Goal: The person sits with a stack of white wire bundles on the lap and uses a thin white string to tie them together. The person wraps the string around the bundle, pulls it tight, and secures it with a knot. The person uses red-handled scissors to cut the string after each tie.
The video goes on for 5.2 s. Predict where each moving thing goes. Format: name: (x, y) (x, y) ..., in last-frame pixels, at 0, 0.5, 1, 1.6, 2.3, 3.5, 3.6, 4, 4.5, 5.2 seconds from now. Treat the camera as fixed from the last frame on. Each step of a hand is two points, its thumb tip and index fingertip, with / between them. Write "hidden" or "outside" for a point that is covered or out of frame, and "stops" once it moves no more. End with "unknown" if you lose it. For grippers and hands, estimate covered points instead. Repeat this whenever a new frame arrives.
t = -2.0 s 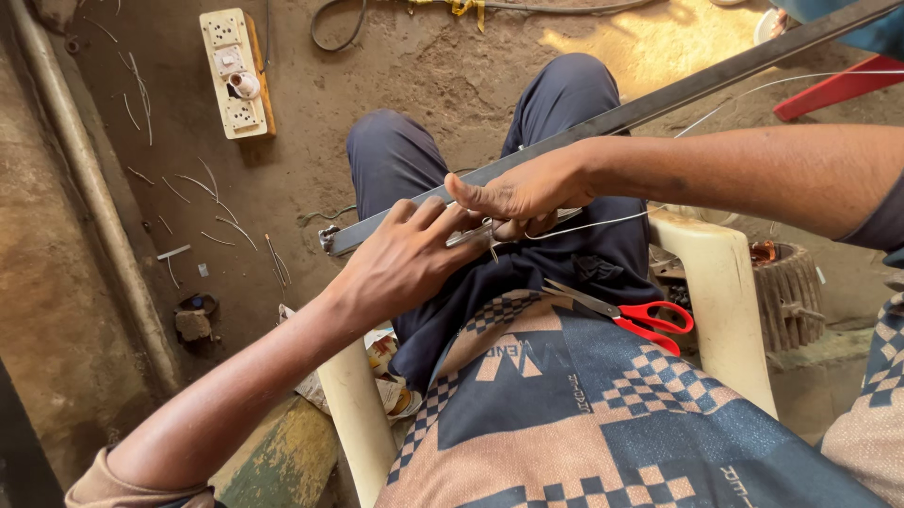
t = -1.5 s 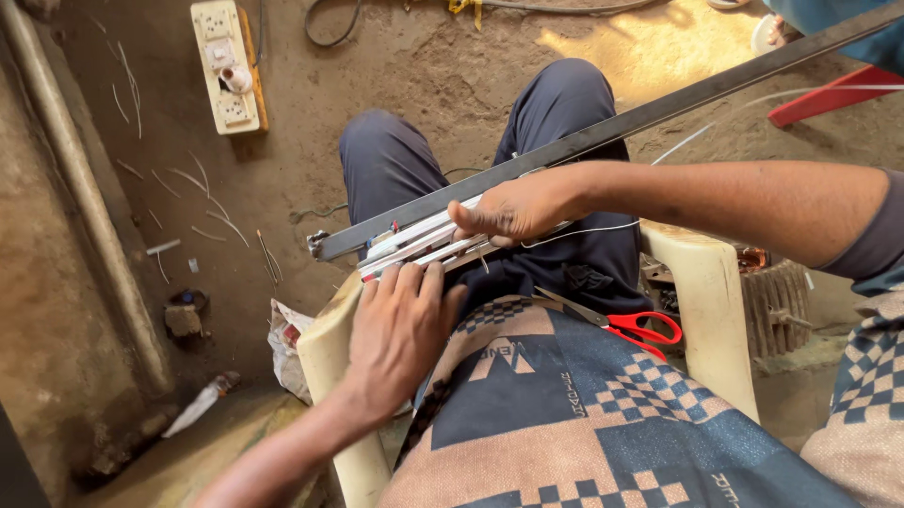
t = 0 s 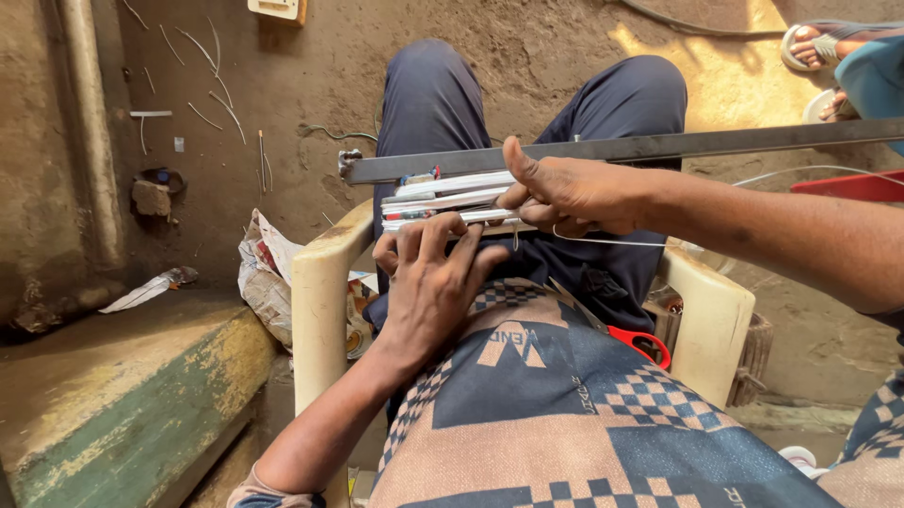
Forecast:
thin white string: (593, 240) (587, 232) (597, 238) (607, 244) (618, 240) (601, 246) (602, 234) (599, 232) (605, 242) (607, 246)
left hand: (505, 261)/(475, 226) (494, 250)/(482, 234) (495, 233)/(476, 223) (502, 231)/(481, 228) (503, 258)/(483, 225) (529, 280)/(491, 225) (531, 278)/(487, 222) (545, 296)/(488, 220) (538, 286)/(491, 220) (531, 287)/(484, 228)
right hand: (513, 147)/(491, 226) (520, 151)/(483, 218) (501, 195)/(539, 225) (513, 210)/(488, 213) (498, 204)/(536, 218) (514, 211)/(517, 221) (516, 198)/(524, 219) (507, 198)/(529, 218) (507, 205)/(510, 200) (526, 213)/(511, 213)

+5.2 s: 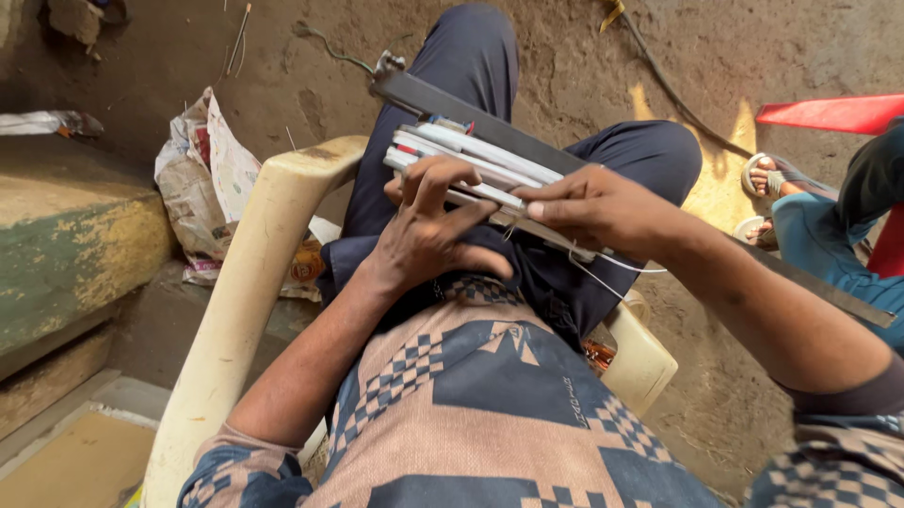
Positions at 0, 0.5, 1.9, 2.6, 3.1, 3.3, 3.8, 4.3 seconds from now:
stack of white wire bundles: (494, 175) (493, 174) (490, 185) (489, 186) (495, 184) (513, 179) (556, 187) (549, 187)
thin white string: (588, 274) (575, 272) (578, 271) (547, 288) (500, 227) (517, 228) (586, 237) (543, 208)
left hand: (506, 282)/(489, 206) (498, 278)/(482, 204) (490, 240)/(484, 215) (483, 242)/(473, 236) (504, 256)/(485, 242) (514, 242)/(501, 223) (528, 212)/(539, 202) (526, 207)/(533, 193)
right hand: (533, 211)/(511, 206) (537, 213)/(502, 213) (524, 225)/(513, 222) (493, 242)/(482, 222) (525, 250)/(511, 210) (516, 237)/(511, 213) (567, 220)/(563, 206) (538, 218)/(552, 195)

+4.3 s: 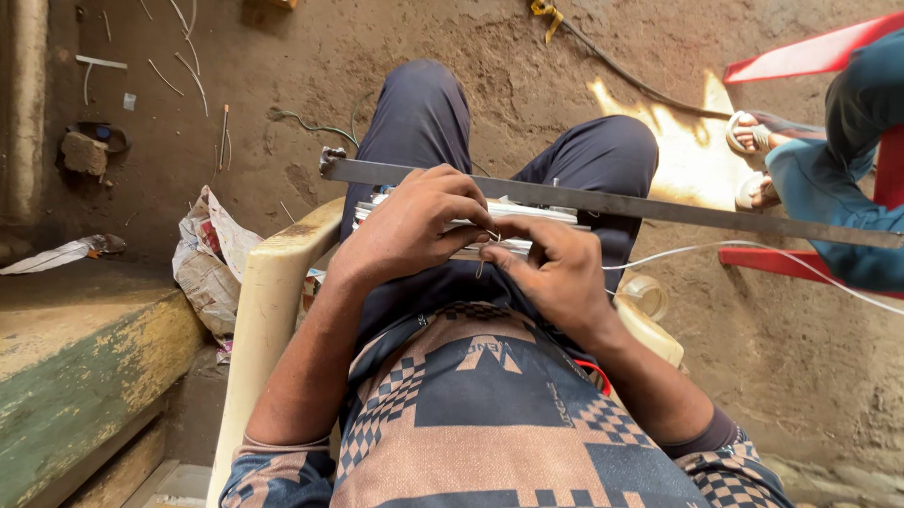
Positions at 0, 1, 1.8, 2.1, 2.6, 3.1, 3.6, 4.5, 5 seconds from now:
thin white string: (497, 237) (508, 254) (498, 252) (502, 250) (510, 239) (510, 238) (510, 233) (500, 243) (493, 243)
left hand: (481, 241)/(484, 227) (501, 269)/(489, 241) (464, 278)/(471, 247) (492, 269)/(485, 243) (493, 269)/(483, 247) (504, 263)/(499, 246) (495, 258)/(498, 238) (485, 279)/(489, 226) (492, 262)/(476, 245)
right hand: (495, 248)/(504, 222) (525, 239)/(497, 253) (511, 250)/(499, 257) (517, 239)/(501, 250) (522, 235)/(512, 223) (511, 255)/(522, 236) (503, 260)/(518, 226) (510, 250)/(498, 254) (508, 246)/(497, 244)

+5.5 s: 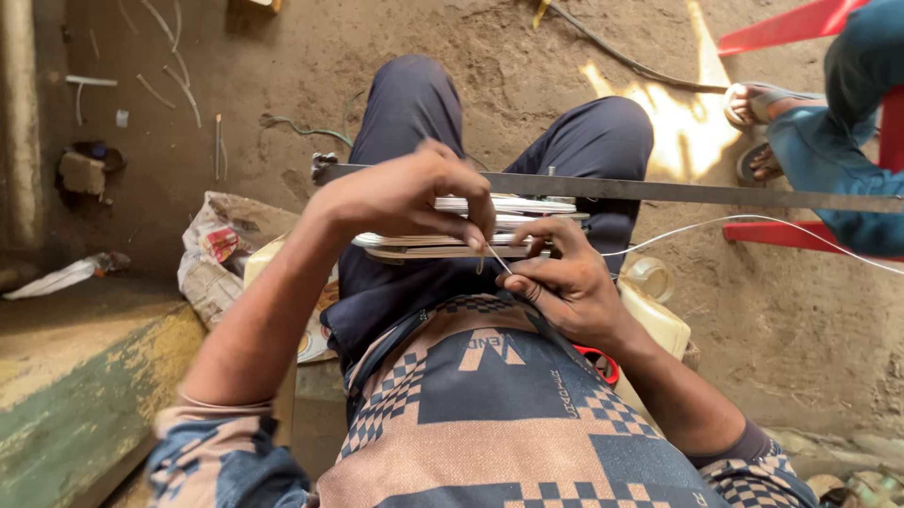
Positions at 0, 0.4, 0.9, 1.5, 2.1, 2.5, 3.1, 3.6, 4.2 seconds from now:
stack of white wire bundles: (466, 237) (466, 237) (466, 237) (390, 212) (494, 229) (487, 212) (503, 217) stops
thin white string: (503, 264) (496, 248) (486, 241) (537, 233) (518, 222) (515, 214) (529, 233) (525, 221) (560, 196)
left hand: (475, 251)/(474, 232) (493, 230)/(475, 222) (507, 210)/(491, 203) (513, 232)/(508, 212) (498, 264)/(499, 219) (479, 261)/(491, 246) (487, 254)/(507, 230) (489, 261)/(512, 246) (478, 243)/(491, 228)
right hand: (508, 287)/(506, 285) (530, 272)/(539, 300) (488, 288)/(504, 291) (500, 244)/(518, 209) (512, 214)/(518, 202) (514, 192)/(525, 189) (516, 187)/(533, 180) (516, 184)/(532, 178) (495, 311)/(501, 299)

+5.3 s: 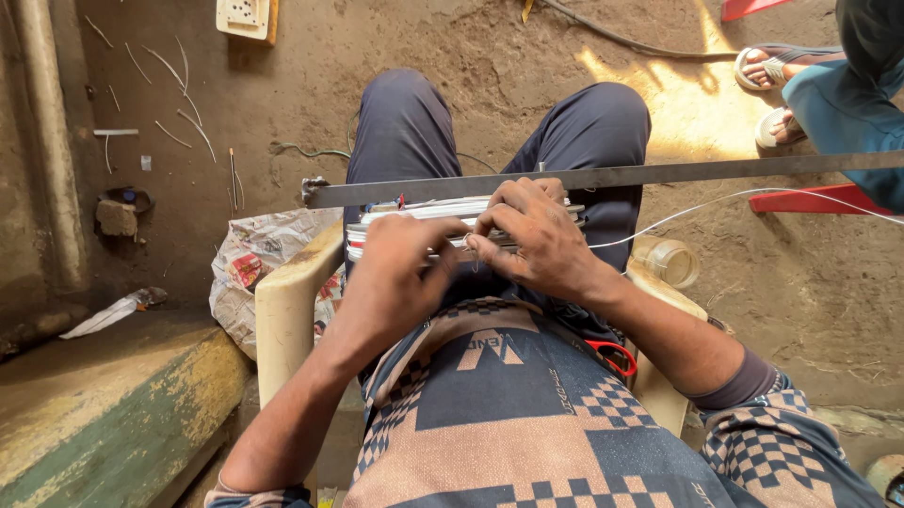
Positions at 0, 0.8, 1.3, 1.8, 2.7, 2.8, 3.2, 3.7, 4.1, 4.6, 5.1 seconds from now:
stack of white wire bundles: (459, 219) (466, 221) (476, 222) (501, 229) (449, 245) stops
thin white string: (469, 244) (484, 235) (532, 189) (545, 221) (532, 215) (530, 217) (529, 217) (519, 213) (530, 238) (538, 241) (485, 226)
red-handled scissors: (602, 351) (602, 351) (602, 351) (580, 353) (660, 338) (622, 308) (533, 263) (554, 272) (562, 354) stops
left hand: (465, 255)/(466, 227) (459, 263)/(453, 251) (454, 263)/(447, 243) (494, 258)/(481, 234) (478, 195)/(471, 163) (480, 195)/(473, 168) (495, 203)/(498, 174) (503, 196)/(513, 141) (508, 202)/(517, 152) (512, 230)/(509, 193) (433, 200)/(432, 161)
right hand: (474, 250)/(486, 233) (504, 229)/(514, 218) (543, 244)/(553, 225) (602, 376)/(608, 368) (639, 383)/(650, 317) (623, 373)/(644, 309) (557, 310)/(570, 254) (602, 309)/(585, 274) (602, 390)/(591, 358) (557, 288)/(556, 228) (494, 236)/(490, 218)

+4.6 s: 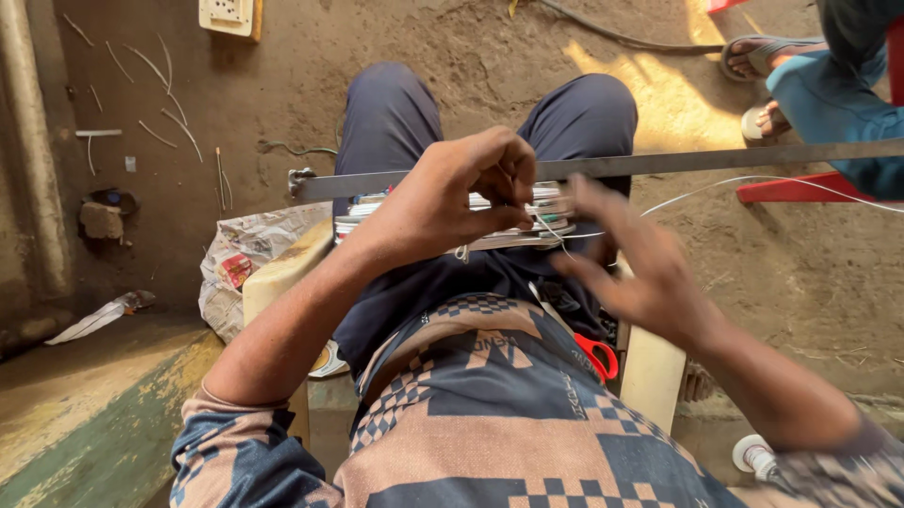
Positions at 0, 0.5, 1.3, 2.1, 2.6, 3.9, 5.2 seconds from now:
stack of white wire bundles: (480, 240) (480, 240) (480, 240) (439, 234) (461, 248) (435, 244) (451, 262)
thin white string: (551, 230) (495, 216) (487, 204) (473, 200) (499, 231) (449, 227) (450, 242)
left hand: (524, 219)/(522, 181) (443, 189)/(442, 150) (474, 209)/(471, 196) (447, 281)/(413, 233) (463, 297)/(425, 252) (407, 274)/(425, 238) (415, 261)/(440, 247)
right hand: (567, 279)/(566, 218) (505, 225)/(500, 208) (499, 207)/(494, 188) (515, 202)/(514, 186) (523, 236)/(523, 221) (457, 228)/(464, 217) (462, 243)/(459, 239)

